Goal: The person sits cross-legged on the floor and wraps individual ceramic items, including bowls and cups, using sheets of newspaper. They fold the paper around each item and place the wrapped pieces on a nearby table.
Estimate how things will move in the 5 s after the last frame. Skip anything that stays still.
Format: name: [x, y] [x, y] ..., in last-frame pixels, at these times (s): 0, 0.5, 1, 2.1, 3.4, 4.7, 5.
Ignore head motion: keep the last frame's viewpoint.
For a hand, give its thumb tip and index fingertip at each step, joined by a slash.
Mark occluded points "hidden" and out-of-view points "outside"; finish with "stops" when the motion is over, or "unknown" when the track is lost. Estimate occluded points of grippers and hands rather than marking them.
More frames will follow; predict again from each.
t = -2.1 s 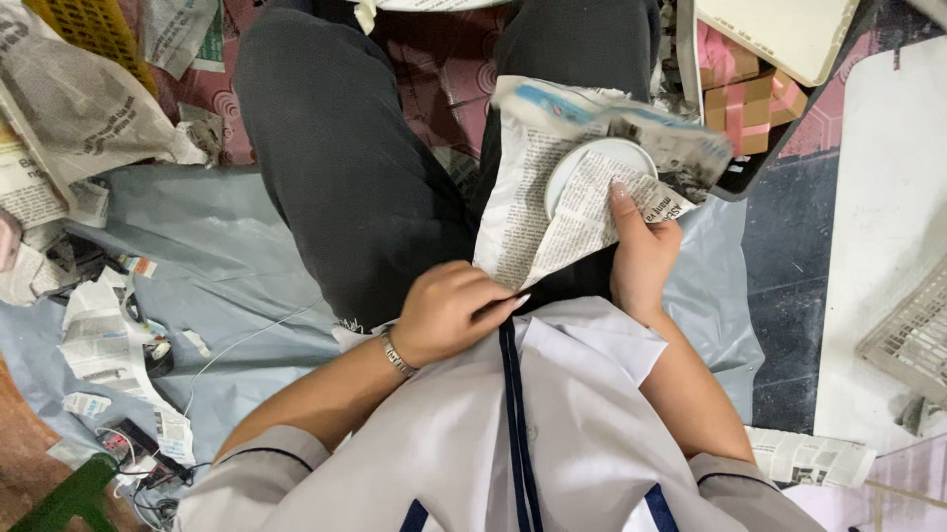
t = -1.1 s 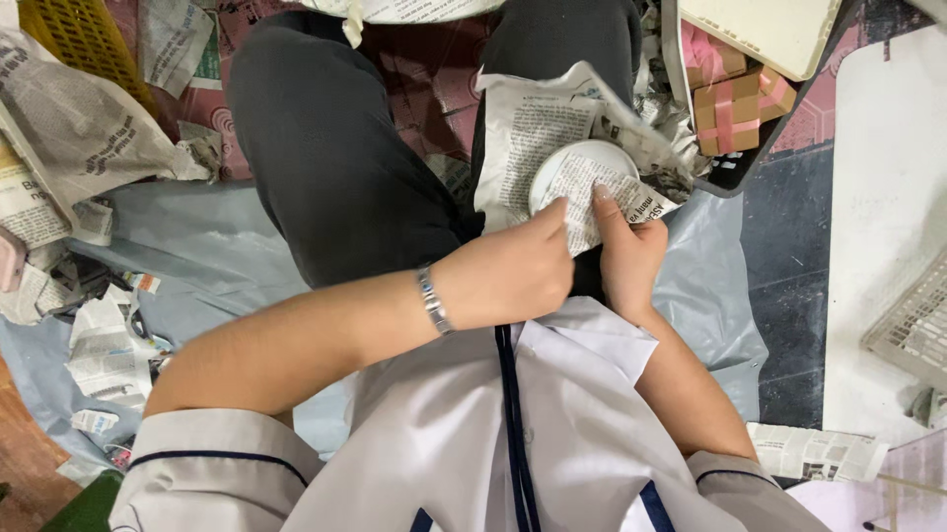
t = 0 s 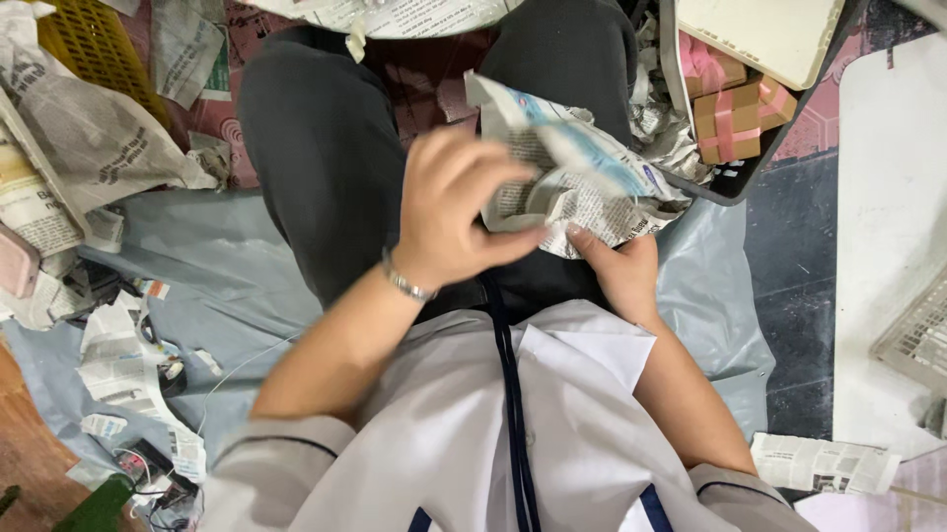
newspaper sheet with blue stripe: [574, 170] [577, 177] [557, 169] [587, 172] [602, 180] [610, 211] [597, 225]
left hand: [557, 230]/[539, 175] [540, 202]/[526, 208] [510, 248]/[445, 189] [581, 235]/[566, 175] [580, 246]/[614, 215] [579, 263]/[610, 231] [580, 267]/[600, 219]
right hand: [573, 232]/[582, 203] [567, 236]/[578, 200] [563, 230]/[574, 200] [571, 227]/[582, 193] [581, 258]/[590, 209] [620, 198]/[597, 170] [601, 213]/[596, 188]

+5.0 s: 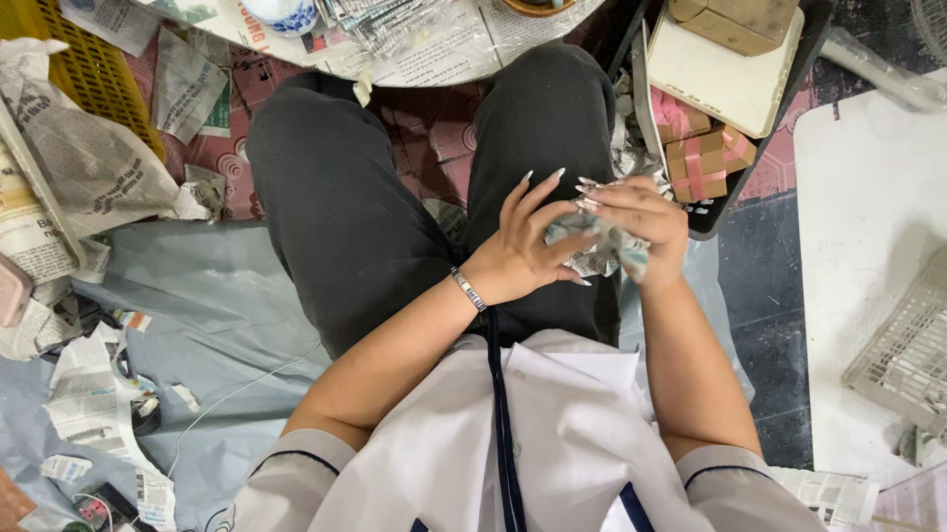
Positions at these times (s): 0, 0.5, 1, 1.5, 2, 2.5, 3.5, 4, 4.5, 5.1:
newspaper sheet with blue stripe: [595, 244] [580, 248] [587, 232] [574, 246] [574, 253] [581, 272] [566, 233] [522, 184] [484, 143] [471, 145]
left hand: [577, 284]/[598, 238] [570, 283]/[576, 181] [575, 238]/[577, 172] [565, 230]/[586, 206] [565, 235]/[571, 173] [560, 309]/[589, 228] [555, 203]/[552, 192] [492, 140]/[495, 174] [450, 98]/[454, 138] [403, 106]/[445, 135]
right hand: [599, 232]/[594, 209] [565, 283]/[574, 212] [567, 270]/[582, 247] [601, 220]/[595, 191] [593, 255]/[586, 209] [643, 209]/[584, 227] [611, 193]/[596, 219] [562, 119]/[559, 167] [524, 79]/[519, 131] [518, 103]/[512, 142]

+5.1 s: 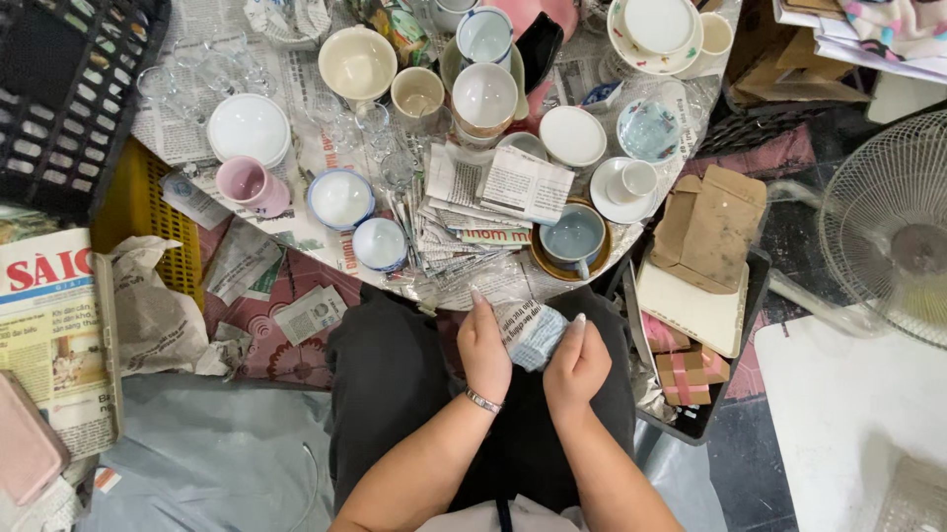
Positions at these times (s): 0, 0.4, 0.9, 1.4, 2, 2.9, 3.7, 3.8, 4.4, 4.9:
newspaper sheet with blue stripe: [530, 334] [545, 320] [633, 61] outside outside [575, 86] [558, 86] stops
newspaper sheet with blue panel and photo: [525, 185] [525, 185] [525, 185] [525, 185] [525, 185] [525, 185] [525, 185] [525, 185] [499, 172] [487, 182]
left hand: [477, 297]/[504, 318] [492, 297]/[507, 322] [506, 288]/[542, 292] [537, 306]/[553, 307] [557, 311]/[567, 304] [567, 316]/[573, 308] [576, 314]/[578, 304] [577, 313]/[578, 304] [454, 184]/[448, 160] [453, 188]/[443, 165]
right hand: [577, 317]/[567, 340] [600, 299]/[583, 324] [704, 9]/[687, 58] outside outside [583, 52]/[599, 75] [567, 68]/[586, 72] [564, 75]/[578, 68] [536, 188]/[538, 171] [506, 234]/[513, 187]

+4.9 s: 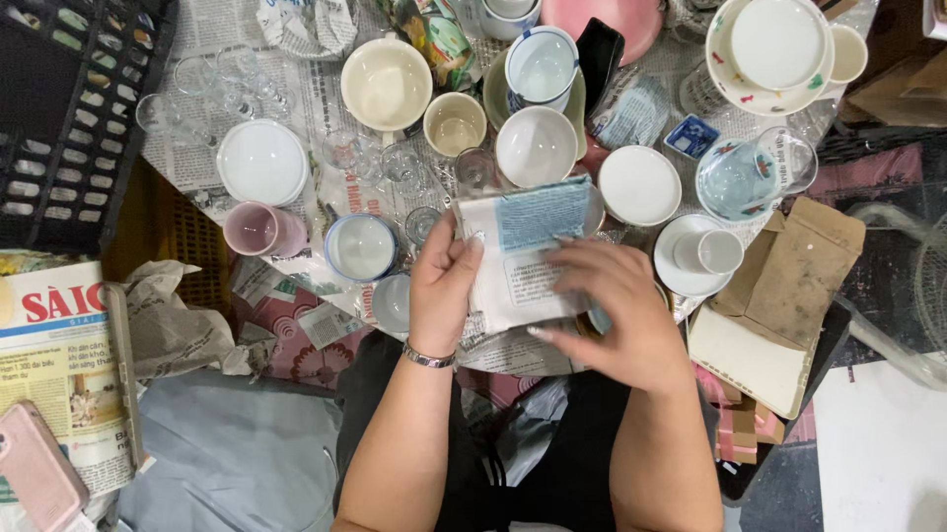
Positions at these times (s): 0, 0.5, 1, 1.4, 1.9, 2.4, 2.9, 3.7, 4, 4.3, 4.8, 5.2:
newspaper sheet with blue panel and photo: [525, 254] [523, 226] [536, 236] [629, 266] [573, 269] [549, 351] [592, 526] outside outside outside outside [638, 530]
left hand: [482, 249]/[471, 212] [475, 249]/[481, 235] [446, 245]/[462, 218] [528, 276]/[512, 226] [616, 347]/[533, 247] [614, 436]/[557, 354] [484, 499]/[497, 480] [547, 489]/[551, 453] [547, 457]/[552, 427] [549, 402]/[533, 363] outside outside/[670, 476]
right hand: [545, 336]/[559, 282] [544, 287]/[537, 221] [655, 233]/[615, 202] [690, 227]/[670, 204] [643, 272]/[633, 264] [625, 389]/[625, 373] [765, 458]/[743, 474] outside outside outside outside outside

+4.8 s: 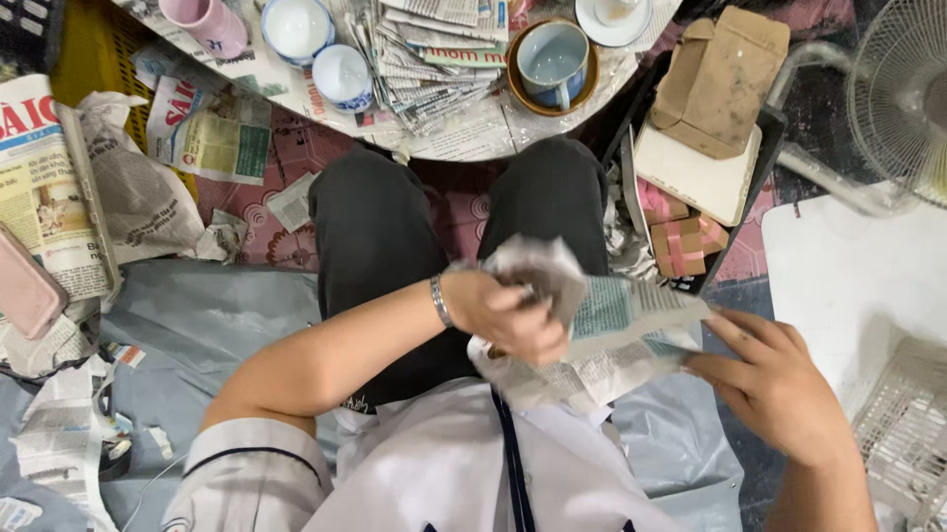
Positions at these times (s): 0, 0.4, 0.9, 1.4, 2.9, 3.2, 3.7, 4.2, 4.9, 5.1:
newspaper sheet with blue panel and photo: [577, 328] [580, 262] [601, 283] [625, 292] hidden hidden hidden [591, 261] [593, 249] [579, 263]
pink ceramic dish: outside outside outside outside outside outside outside outside [561, 328] [599, 280]
left hand: [552, 313]/[559, 330] [592, 273]/[602, 201] [619, 273]/[595, 184] [598, 294]/[617, 269] unknown
right hand: [715, 384]/[692, 361] [698, 406]/[683, 390] [676, 387]/[680, 374] [711, 159]/[718, 159] outside outside outside unknown

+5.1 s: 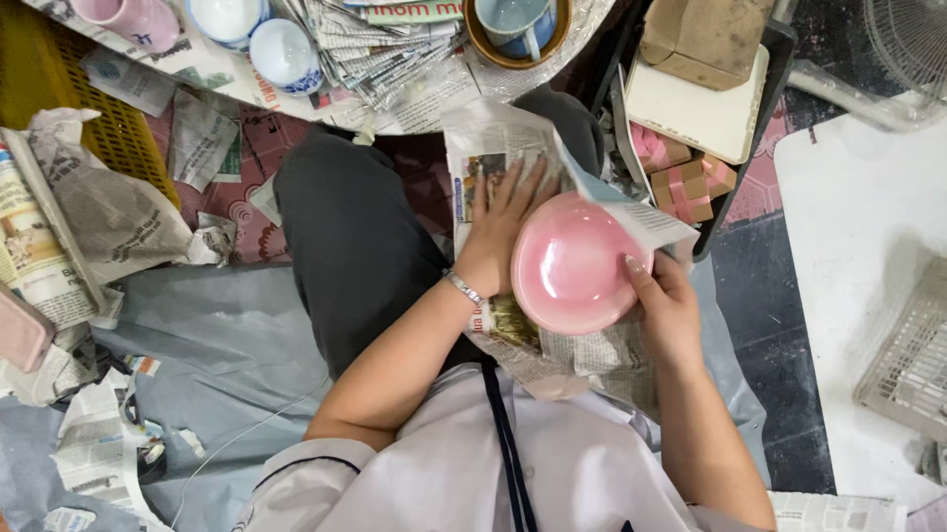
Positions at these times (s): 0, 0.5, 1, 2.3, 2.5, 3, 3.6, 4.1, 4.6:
newspaper sheet with blue panel and photo: [562, 244] [549, 227] [575, 244] [536, 220] [537, 224] [540, 228] [545, 203] [559, 214] [556, 210]
pink ceramic dish: [582, 263] [570, 265] [569, 275] [532, 217] [548, 198] [549, 203] hidden hidden [541, 195]
left hand: [550, 257]/[554, 178] [530, 345]/[543, 239] [536, 337]/[546, 240] [494, 398]/[488, 336] [440, 330]/[439, 335] [401, 354]/[397, 319] [514, 347]/[518, 314] [541, 305]/[560, 274] [546, 301]/[565, 269]
right hand: [633, 267]/[624, 256] [633, 270]/[640, 248] [690, 400]/[678, 392] [544, 314]/[527, 258] [539, 317]/[533, 249] [537, 319]/[524, 265] [539, 293]/[556, 257] [589, 306]/[618, 265] [620, 291]/[616, 274]

